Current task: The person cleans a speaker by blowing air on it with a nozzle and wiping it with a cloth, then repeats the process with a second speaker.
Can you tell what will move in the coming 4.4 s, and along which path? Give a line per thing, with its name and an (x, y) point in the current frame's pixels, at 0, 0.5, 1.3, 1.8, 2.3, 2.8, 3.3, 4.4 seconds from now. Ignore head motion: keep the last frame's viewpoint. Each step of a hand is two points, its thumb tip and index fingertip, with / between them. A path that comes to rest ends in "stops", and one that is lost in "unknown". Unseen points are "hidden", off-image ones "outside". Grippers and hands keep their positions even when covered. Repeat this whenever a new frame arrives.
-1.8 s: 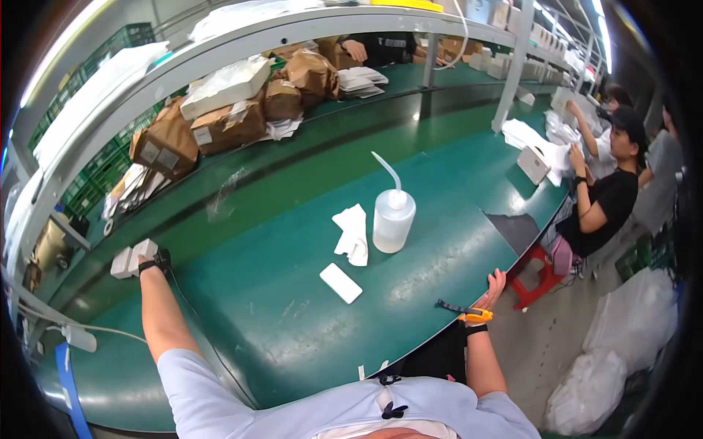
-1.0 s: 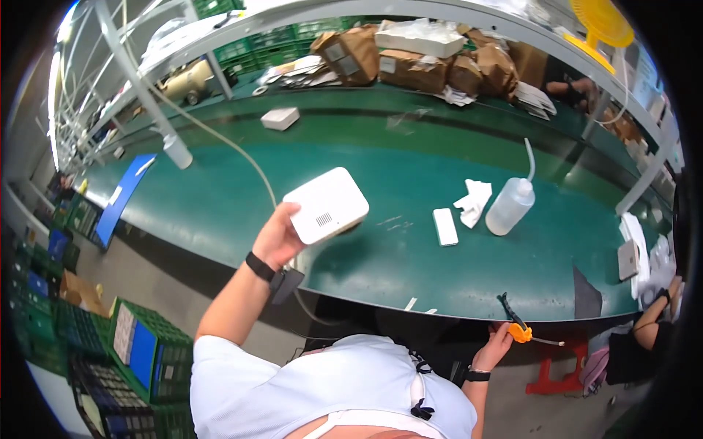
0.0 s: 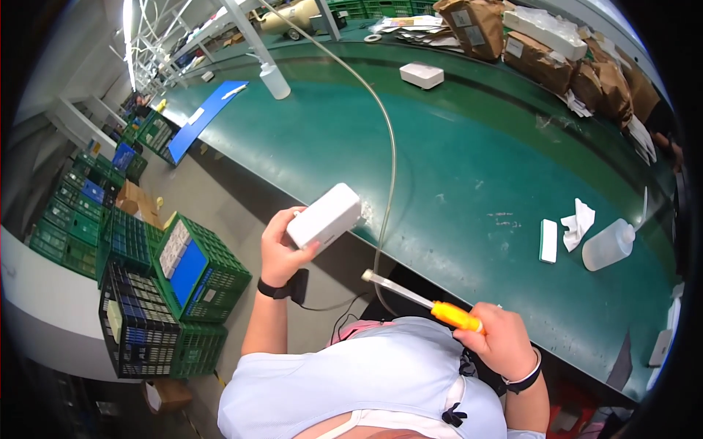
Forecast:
white record-player-style speaker: (324, 218) (317, 250) (333, 236) (370, 231) (462, 213) (502, 242) (511, 259) (580, 306)
white record-player-style speaker: (422, 76) (422, 76) (422, 76) (422, 76) (422, 76) (422, 76) (422, 76) (533, 117)
orange air blow gun: (455, 316) (477, 293) (460, 330) (525, 340) (578, 392) (559, 373) (570, 376) (570, 376)
left hand: (312, 238)/(303, 212) (303, 268)/(322, 244) (319, 260)/(321, 243) (349, 253)/(347, 218) (429, 211)/(454, 212) (476, 233)/(501, 247) (487, 247)/(509, 263) (547, 130)/(519, 92)
right hand: (454, 333)/(478, 322) (472, 313)/(493, 308) (460, 335)/(483, 329) (510, 358)/(515, 343) (573, 387)/(572, 379) (553, 357)/(543, 356) (523, 354)/(535, 336) (568, 323)/(595, 318)

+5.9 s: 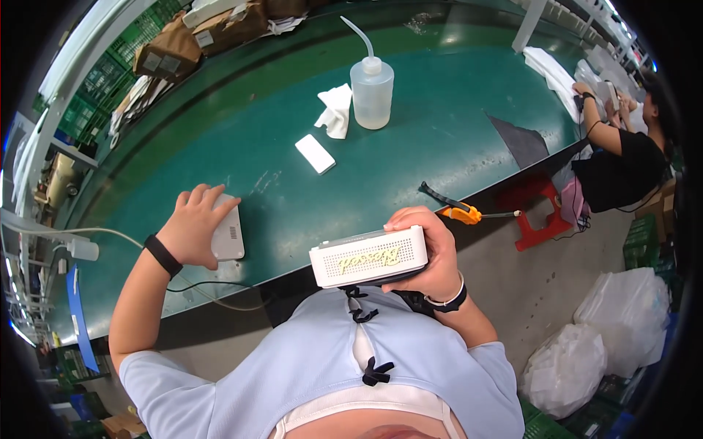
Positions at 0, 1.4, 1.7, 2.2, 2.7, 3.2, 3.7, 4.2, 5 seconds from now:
white record-player-style speaker: (369, 258) (321, 265) (340, 255) (374, 259) (421, 272) (378, 194) (383, 196) (434, 202) (443, 218)
white record-player-style speaker: (225, 228) (258, 228) (256, 217) stops
left hand: (210, 265)/(234, 200) (228, 241)/(261, 224) (238, 237)/(269, 226) (234, 275)/(279, 251) (399, 280)/(422, 218) (378, 220)/(366, 168) (383, 223)/(353, 168) (409, 257)/(423, 225) (431, 262)/(450, 254)
right hand: (379, 289)/(396, 227) (379, 284)/(383, 219) (370, 280)/(378, 217) (392, 288)/(405, 223) (441, 292)/(456, 212) (390, 258)/(407, 187) (383, 250)/(407, 179) (425, 238)/(456, 182) (440, 261)/(479, 204)

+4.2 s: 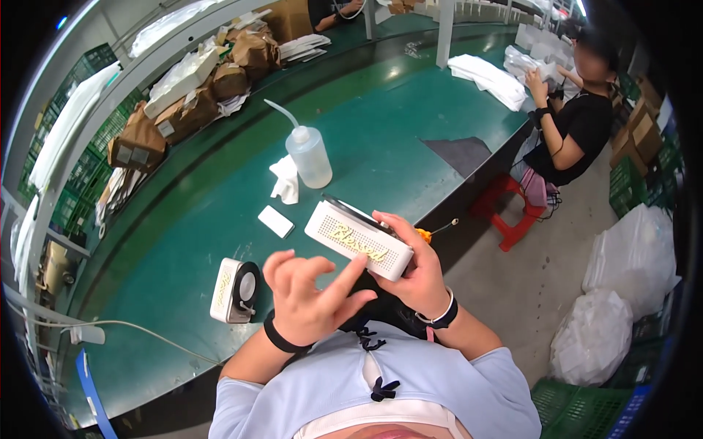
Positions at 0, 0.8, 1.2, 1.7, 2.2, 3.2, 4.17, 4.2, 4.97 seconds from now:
white record-player-style speaker: (359, 238) (374, 249) (377, 257) (499, 110) (457, 81) (333, 53) stops
left hand: (359, 289)/(357, 260) (380, 288)/(388, 277) (380, 292)/(384, 290) (377, 273)/(376, 258) (369, 272)/(367, 253) (178, 400)/(146, 308) (108, 425)/(58, 366) (104, 417)/(57, 358) outside/(94, 384)
right hand: (375, 270)/(383, 214) (391, 285)/(405, 227) (406, 284)/(419, 229) (496, 140)/(501, 130) (495, 108)/(492, 105) (420, 296)/(424, 307) (403, 299)/(408, 312) stops

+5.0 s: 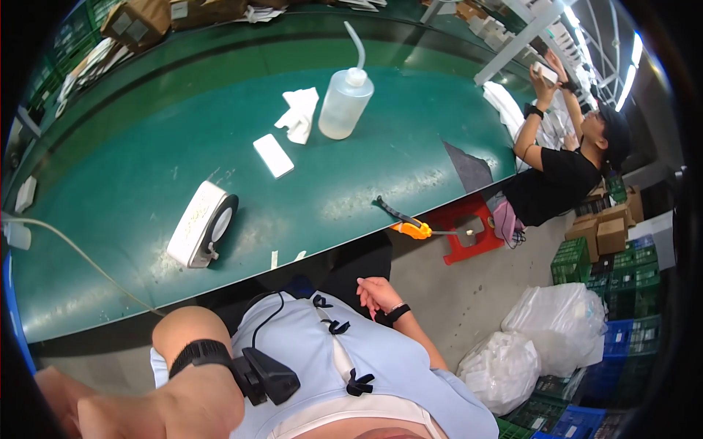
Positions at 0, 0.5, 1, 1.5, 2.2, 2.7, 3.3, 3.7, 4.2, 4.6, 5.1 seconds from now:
white record-player-style speaker: (202, 225) (202, 225) (208, 228) (183, 268) (165, 276) (203, 271) (214, 297) (206, 300) (221, 309) (217, 314) (222, 306)
orange air blow gun: (413, 229) (413, 229) (426, 237) (347, 299) (427, 234) (418, 239) stops
white wiping cloth: (298, 114) (298, 114) (298, 114) (298, 114) (298, 114) (298, 114) (298, 114) (298, 100) (187, 288) (221, 276) (292, 225)
white rectangular sponge block: (274, 156) (274, 156) (274, 156) (274, 156) (274, 156) (274, 156) (273, 155) (234, 183) stops
right hand: (360, 280)/(360, 293) (423, 239)/(425, 227) (417, 230)/(416, 221) (346, 302)/(360, 279) (404, 241)/(408, 224) (396, 239)/(391, 235) (275, 170)/(280, 140) (284, 132)/(277, 114) (213, 275)/(201, 260) (229, 313)/(233, 302) (290, 209)/(298, 209)

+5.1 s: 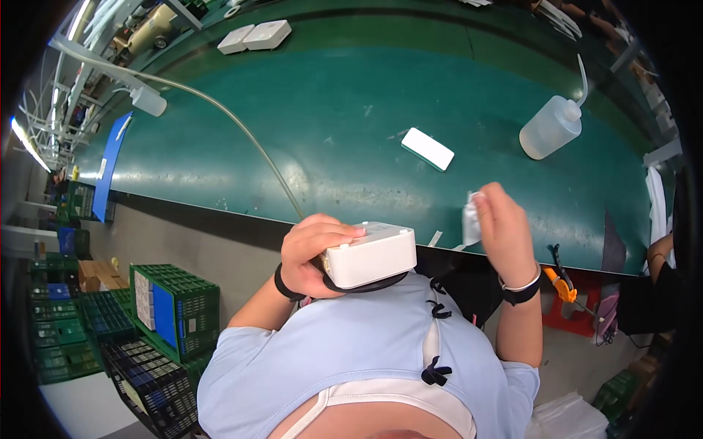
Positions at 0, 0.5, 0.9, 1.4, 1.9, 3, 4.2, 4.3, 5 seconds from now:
white record-player-style speaker: (369, 257) (367, 256) (335, 222) (315, 204) (302, 211) (268, 247) (429, 180) (442, 187) (534, 259)
orange air blow gun: (561, 285) (561, 285) (561, 285) (561, 285) (561, 285) (385, 329) (572, 278) (558, 278) (550, 282)
white wiping cloth: (472, 217) (521, 195) (510, 204) stops
left hand: (357, 278)/(353, 237) (354, 280)/(348, 237) (296, 189)/(330, 165) (324, 190)/(359, 178) (316, 203)/(351, 188) (280, 241)/(296, 220) (423, 170)/(433, 166) (439, 173)/(446, 171) (526, 216)/(524, 220)
right hand: (476, 201)/(480, 204) (518, 198)/(528, 185) (509, 210)/(515, 192) (488, 284)/(491, 284) (541, 269)/(541, 260) (411, 335)/(427, 309) (557, 269)/(562, 263) (547, 267)/(548, 262) (547, 291)/(568, 279)

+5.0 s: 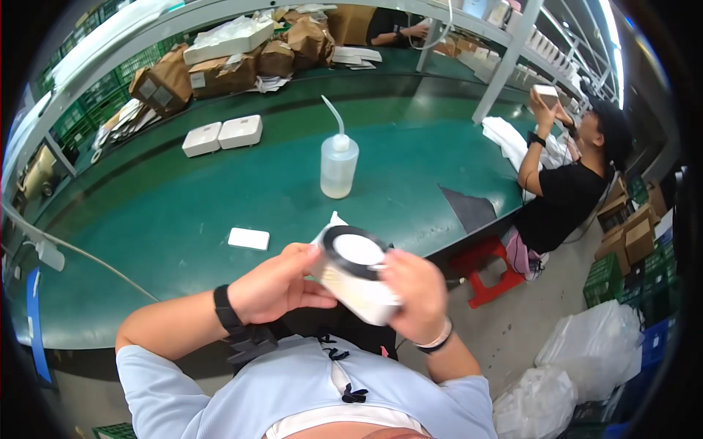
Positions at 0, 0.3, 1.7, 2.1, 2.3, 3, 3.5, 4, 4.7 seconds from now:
white record-player-style speaker: (358, 274) (526, 191) (470, 157) stops
white record-player-style speaker: (241, 132) (241, 132) (184, 179) (187, 244) (194, 249) (130, 333) (123, 326) (109, 313) (97, 304)
white record-player-style speaker: (202, 139) (202, 139) (161, 195) (139, 254) stops
orange air blow gun: (423, 278) (421, 280) (421, 280) (422, 273) (433, 275) (285, 324) (248, 338) (246, 289) (235, 316)
left hand: (316, 249)/(330, 252) (253, 212)/(249, 188) (175, 218)/(167, 167) (182, 269)/(175, 218) (186, 267)/(180, 215) (175, 345)/(105, 325) (163, 341)/(102, 334) (130, 351)/(102, 302) (97, 331)/(113, 293)
right hand: (388, 289)/(392, 270) (528, 212)/(543, 196) (444, 299)/(452, 283) (413, 276)/(413, 265) (425, 272)/(426, 264) (324, 327)/(317, 309) (295, 327)/(296, 308) (292, 297)/(300, 281) (275, 322)/(283, 309)

